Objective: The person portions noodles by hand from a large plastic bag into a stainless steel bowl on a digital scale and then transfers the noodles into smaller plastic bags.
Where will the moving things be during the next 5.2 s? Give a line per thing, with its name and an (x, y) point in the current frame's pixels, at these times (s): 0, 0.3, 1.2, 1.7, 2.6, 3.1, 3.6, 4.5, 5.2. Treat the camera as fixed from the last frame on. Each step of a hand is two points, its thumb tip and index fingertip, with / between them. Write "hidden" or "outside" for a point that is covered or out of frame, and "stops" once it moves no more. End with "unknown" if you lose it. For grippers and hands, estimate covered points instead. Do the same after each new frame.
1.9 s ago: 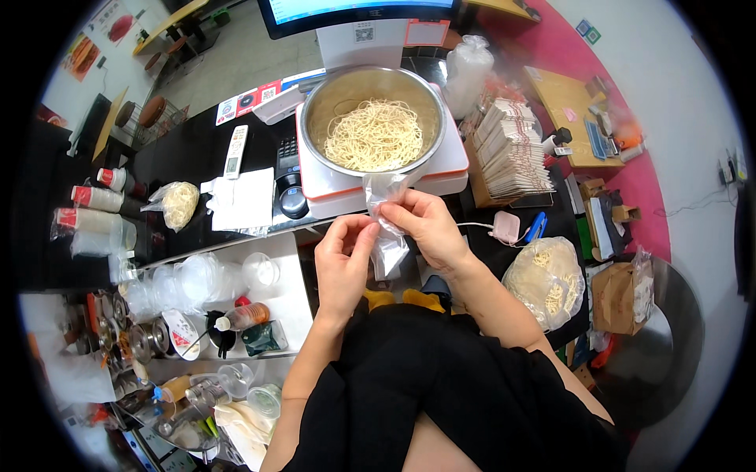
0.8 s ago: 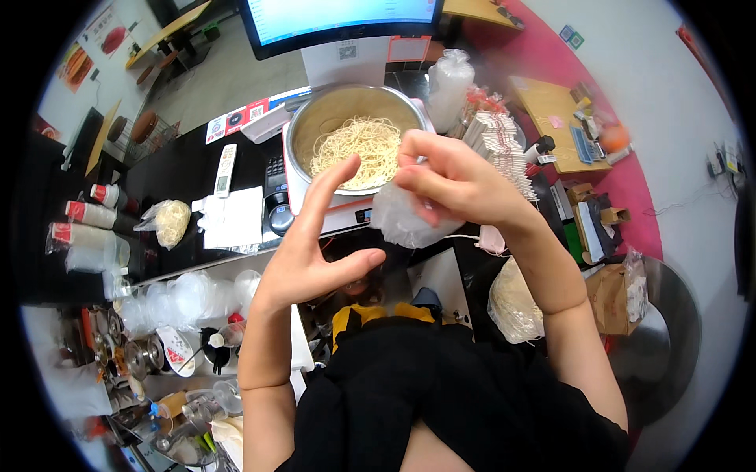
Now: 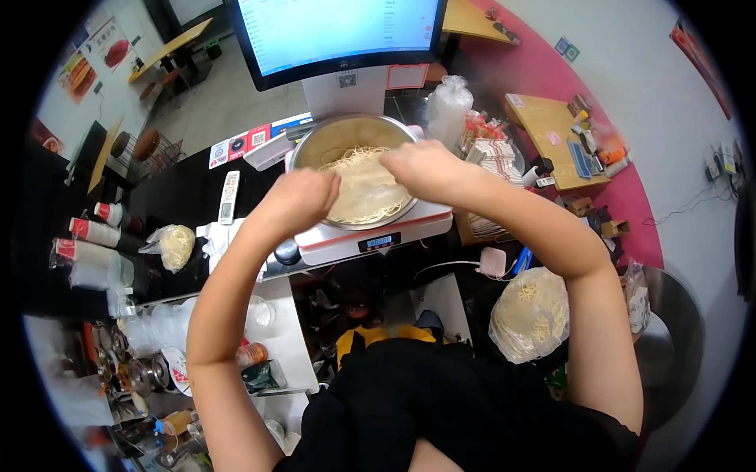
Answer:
small clear plastic bag: (364, 189) (369, 177) (353, 194) (356, 180) (354, 173) (348, 160) (356, 151) (357, 171) (366, 168)
portion of pale noodles: (364, 186) (366, 201) (353, 204) (356, 194) (354, 186) (348, 161) (355, 156) (356, 183) (366, 183)
left hand: (333, 185)/(328, 188) (347, 205)/(356, 161) (337, 202)/(336, 185) (345, 207)/(339, 171) (353, 189)/(341, 183) (336, 161)/(335, 165) (323, 123)/(322, 135) (308, 128)/(316, 136) (312, 131)/(319, 137)
right hand: (406, 177)/(403, 175) (389, 209)/(382, 173) (371, 220)/(359, 179) (365, 196)/(366, 162) (360, 185)/(365, 173) (367, 155)/(366, 156) (386, 110)/(379, 102) (409, 129)/(404, 134) (406, 106)/(404, 110)

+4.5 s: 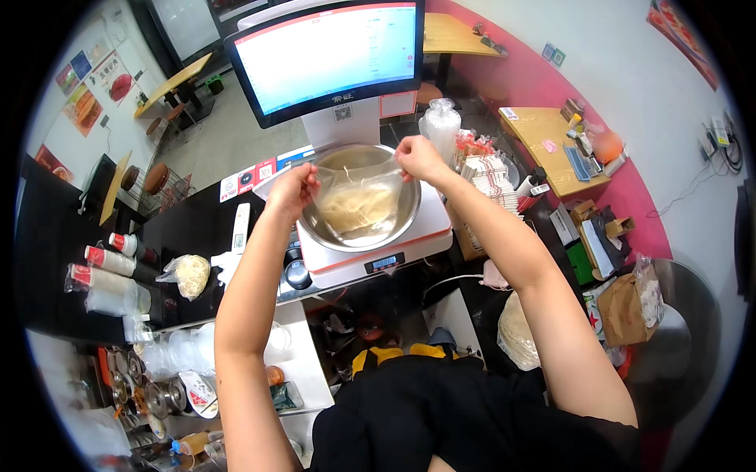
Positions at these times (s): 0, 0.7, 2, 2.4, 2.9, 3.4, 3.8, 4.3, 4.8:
small clear plastic bag: (357, 198) (365, 194) (204, 283) (202, 290) stops
portion of pale noodles: (357, 209) (366, 208) (206, 285) (201, 293) stops
large plastic bag of noodles: (517, 333) (517, 333) (517, 333) (517, 333) (517, 333) (544, 319) (539, 318) (552, 316) (558, 314)
left hand: (308, 161)/(316, 168) (312, 164)/(319, 169) (189, 282)/(186, 280) (238, 276)/(226, 265) (366, 293)/(375, 284) (550, 276)/(561, 278) (521, 301)/(537, 306) (559, 278)/(560, 275) (593, 282)/(588, 277)
right hand: (401, 154)/(397, 159) (396, 133)/(394, 137) (394, 198)/(389, 196) (484, 227)/(480, 224) (563, 320)/(562, 319) (561, 348)/(565, 346) (558, 310)/(571, 319) (578, 311)/(582, 304) (520, 321)/(529, 301)

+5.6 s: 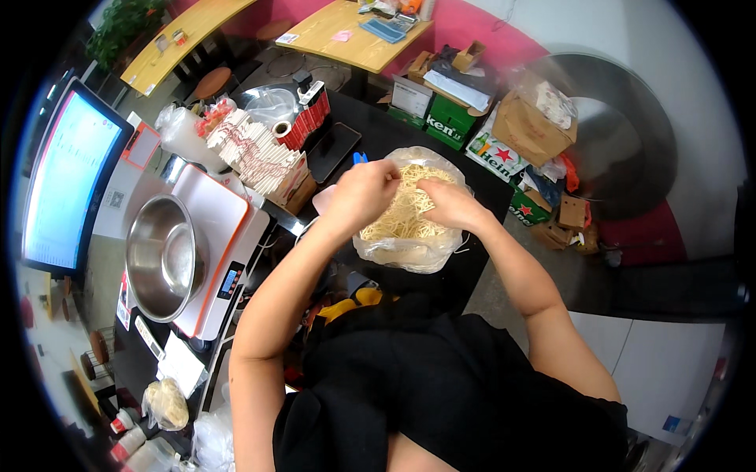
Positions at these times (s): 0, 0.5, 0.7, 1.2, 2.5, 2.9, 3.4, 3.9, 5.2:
large handful of noodles: hidden hidden (411, 200) (436, 172) (486, 137) (496, 142) (499, 127) (533, 77) (85, 182)
left hand: (398, 183)/(395, 179) (404, 232)/(399, 229) (421, 280)/(409, 256) (406, 279)/(395, 269) (461, 135)/(469, 150) (460, 136)/(467, 138) (481, 143)/(492, 127) (483, 204)/(451, 104) unknown
right hand: (430, 211)/(421, 191) (405, 231)/(398, 191) (406, 228)/(393, 206) (431, 179)/(418, 151) (495, 129)/(483, 104) (506, 130)/(495, 105) (438, 135)/(445, 104) (577, 36)/(553, 27) unknown

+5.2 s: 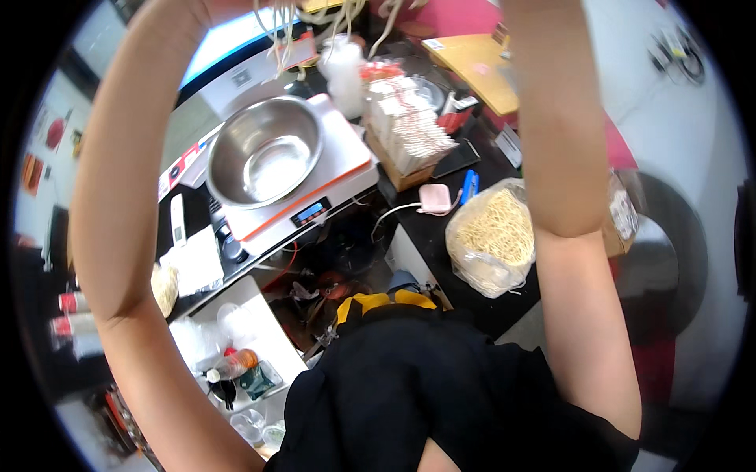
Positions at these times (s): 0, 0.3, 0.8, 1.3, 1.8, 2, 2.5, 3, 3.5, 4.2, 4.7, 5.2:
large handful of noodles: (331, 18) (278, 90) (279, 157) stops
small bunch of noodle strands: hidden hidden hidden hidden hidden hidden hidden (510, 231) (545, 207) (598, 177) (607, 128) (395, 29)
left hand: outside (270, 98)/(268, 107) (197, 156)/(202, 150) (199, 260)/(202, 258) (212, 273)/(212, 270) (233, 266)/(233, 264) (349, 267)/(346, 249) (366, 268)/(365, 248) (374, 266)/(372, 248) (416, 242)/(417, 223) (592, 183)/(580, 141) outside

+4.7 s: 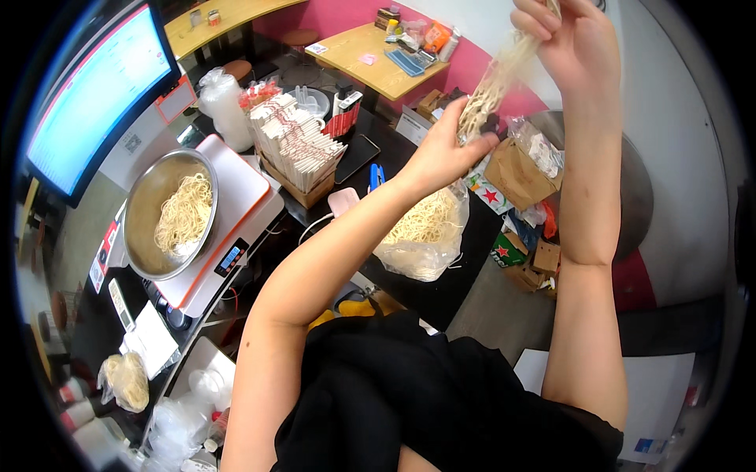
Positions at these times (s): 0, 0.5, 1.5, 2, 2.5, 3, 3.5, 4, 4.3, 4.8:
small bunch of noodle strands: (496, 83) (242, 55) hidden hidden hidden hidden hidden hidden hidden hidden
few noodle strands: hidden hidden hidden hidden (408, 221) (459, 172) (427, 74) hidden hidden hidden
left hand: (495, 142)/(473, 104) outside (186, 357)/(187, 354) (219, 354)/(216, 351) (234, 321)/(228, 314) (249, 322)/(246, 315) (259, 320)/(254, 313) (252, 353)/(247, 348) (254, 352)/(248, 347) (259, 330)/(252, 324)

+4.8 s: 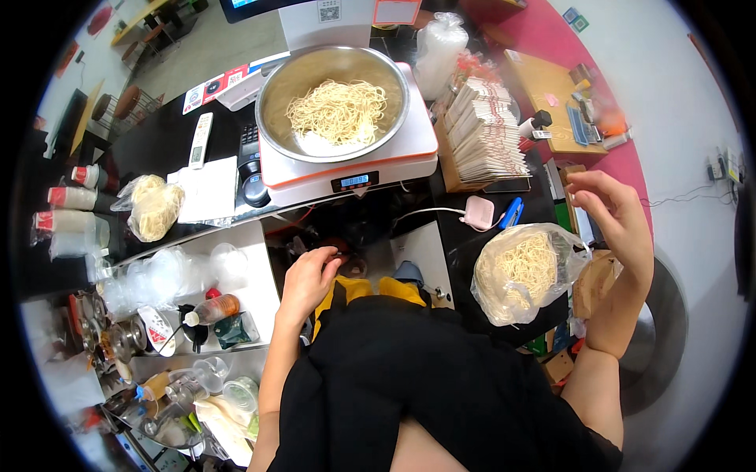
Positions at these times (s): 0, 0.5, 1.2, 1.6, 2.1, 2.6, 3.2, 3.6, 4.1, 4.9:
few noodle strands: hidden (527, 266) (558, 268) (607, 260) (649, 250) hidden hidden hidden hidden hidden
left hand: (337, 262)/(332, 251) (325, 267)/(321, 257) (333, 265)/(330, 253) (329, 265)/(326, 253) (329, 265)/(326, 253) (314, 276)/(310, 266) (232, 216)/(229, 213) (224, 195)/(217, 198) (202, 191)/(206, 197) (217, 194)/(204, 177)
right hand: (581, 192)/(573, 180) (528, 285)/(528, 269) (574, 268)/(577, 268) (652, 261)/(653, 258) (716, 242)/(711, 234) unknown

